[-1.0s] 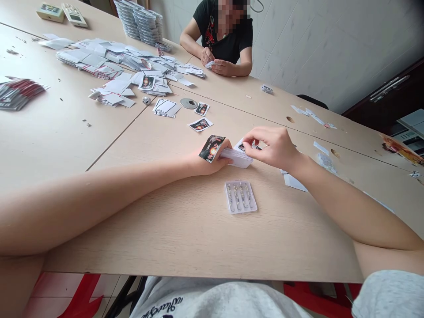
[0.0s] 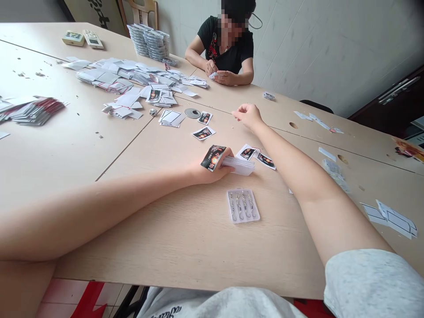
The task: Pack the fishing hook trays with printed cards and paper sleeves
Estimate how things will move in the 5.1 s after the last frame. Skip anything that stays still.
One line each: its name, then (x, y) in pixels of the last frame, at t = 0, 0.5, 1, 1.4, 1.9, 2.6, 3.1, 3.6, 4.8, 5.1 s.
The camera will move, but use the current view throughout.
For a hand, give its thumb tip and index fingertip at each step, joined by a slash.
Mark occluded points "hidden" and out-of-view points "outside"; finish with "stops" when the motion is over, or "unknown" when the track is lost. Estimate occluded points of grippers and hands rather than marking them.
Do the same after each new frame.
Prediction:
right hand: (234, 112)/(238, 116) (247, 93)/(240, 106) (254, 146)/(246, 142) (255, 157)/(246, 142) (242, 169)/(234, 156) (239, 170)/(228, 159) (247, 168)/(234, 161) (247, 168)/(241, 162) (248, 169)/(246, 155) (249, 171)/(240, 158)

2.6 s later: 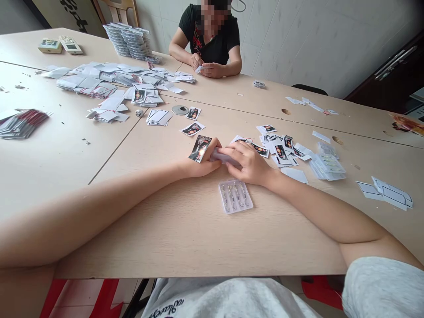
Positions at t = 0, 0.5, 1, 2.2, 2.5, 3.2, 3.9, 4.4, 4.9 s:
right hand: (229, 162)/(217, 153) (237, 159)/(223, 154) (237, 160)/(230, 154) (238, 161)/(235, 147) (240, 162)/(229, 150) (230, 165)/(220, 154) (232, 163)/(221, 154) (232, 165)/(222, 148) (232, 163)/(226, 153)

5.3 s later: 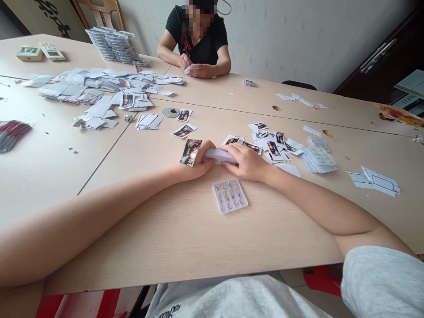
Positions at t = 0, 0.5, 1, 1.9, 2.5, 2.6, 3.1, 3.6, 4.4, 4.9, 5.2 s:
stack of white cards: (219, 156) (221, 155) (221, 155) (217, 151) (204, 110) (202, 112) stops
black printed label: (191, 152) (191, 152) (191, 152) (186, 145) (183, 146) (184, 147) (190, 149) (191, 151) (193, 157) stops
left hand: (214, 161)/(213, 155) (214, 161)/(213, 155) (213, 161)/(213, 155) (213, 155)/(210, 153) (210, 150)/(201, 132) (210, 151)/(202, 133) (210, 153)/(204, 136) (208, 157)/(207, 143) (209, 159)/(206, 163) stops
right hand: (224, 164)/(218, 152) (227, 164)/(222, 156) (227, 163)/(223, 157) (224, 155)/(226, 152) (211, 111)/(211, 110) (209, 111)/(209, 110) (210, 117)/(212, 116) (208, 111)/(209, 104) (198, 149)/(206, 151) (199, 152)/(209, 154) (199, 151)/(210, 154)

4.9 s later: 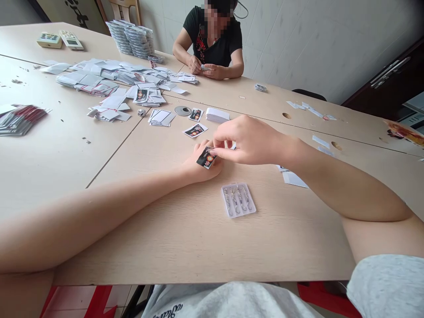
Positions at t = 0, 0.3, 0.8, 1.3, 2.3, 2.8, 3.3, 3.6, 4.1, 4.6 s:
black printed label: (206, 157) (207, 158) (208, 158) (212, 158) (237, 162) (238, 157) (236, 152) (236, 150) (237, 150) (277, 155)
left hand: (221, 161)/(216, 161) (220, 160)/(216, 162) (220, 160)/(216, 161) (221, 160)/(221, 157) (234, 162)/(230, 165) (230, 164)/(229, 165) (233, 160)/(230, 163) (232, 152)/(226, 162) (233, 150)/(227, 162) (245, 192)/(227, 174)
right hand: (214, 152)/(223, 155) (214, 152)/(223, 155) (217, 153)/(226, 156) (222, 152)/(229, 156) (241, 174)/(243, 166) (242, 164)/(240, 151) (240, 150)/(242, 157) (244, 145)/(245, 154) (246, 145)/(248, 153) (281, 152)/(276, 157)

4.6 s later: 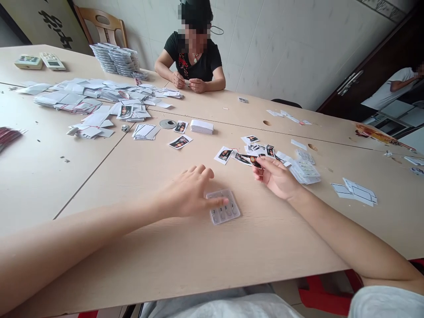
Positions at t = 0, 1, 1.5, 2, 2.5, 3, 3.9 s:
black printed label: (256, 162) (229, 180) (230, 178) (231, 178) (233, 179) (233, 182) (233, 183)
clear plastic fishing hook tray: (223, 207) (227, 185) (230, 184) (230, 185) stops
left hand: (228, 199)/(212, 183) (217, 192)/(224, 168) (227, 197)/(223, 168) (228, 176)/(220, 181) (226, 181)/(221, 184) (226, 187)/(224, 189) (228, 186)/(223, 189)
right hand: (258, 159)/(256, 164) (238, 178)/(234, 184) (239, 177)/(243, 189) (240, 178)/(242, 188) (240, 179)/(240, 187) (240, 181)/(240, 188) (241, 183)/(241, 189)

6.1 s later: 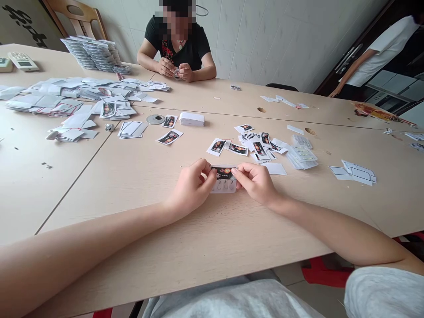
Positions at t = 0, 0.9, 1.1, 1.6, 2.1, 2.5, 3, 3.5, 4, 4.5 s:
black printed label: (223, 173) (223, 173) (223, 173) (223, 173) (223, 174) (223, 174) (224, 172) (223, 180) (220, 187) (223, 180)
clear plastic fishing hook tray: (223, 181) (223, 182) (223, 182) (223, 182) (223, 182) (223, 182) (224, 182) (223, 191) (222, 197) (224, 190)
left hand: (216, 171)/(209, 180) (216, 171)/(208, 180) (216, 171)/(208, 180) (216, 172)/(208, 180) (215, 172)/(207, 181) (216, 172)/(207, 181) (215, 170)/(208, 179) (223, 174)/(216, 178) (222, 171)/(220, 191) (223, 172)/(211, 189)
right hand: (232, 170)/(239, 183) (232, 170)/(239, 183) (232, 171)/(240, 183) (233, 171)/(240, 183) (232, 171)/(240, 183) (232, 171)/(240, 183) (234, 170)/(251, 183) (233, 176)/(253, 189) (232, 182)/(252, 193) (238, 170)/(239, 181)

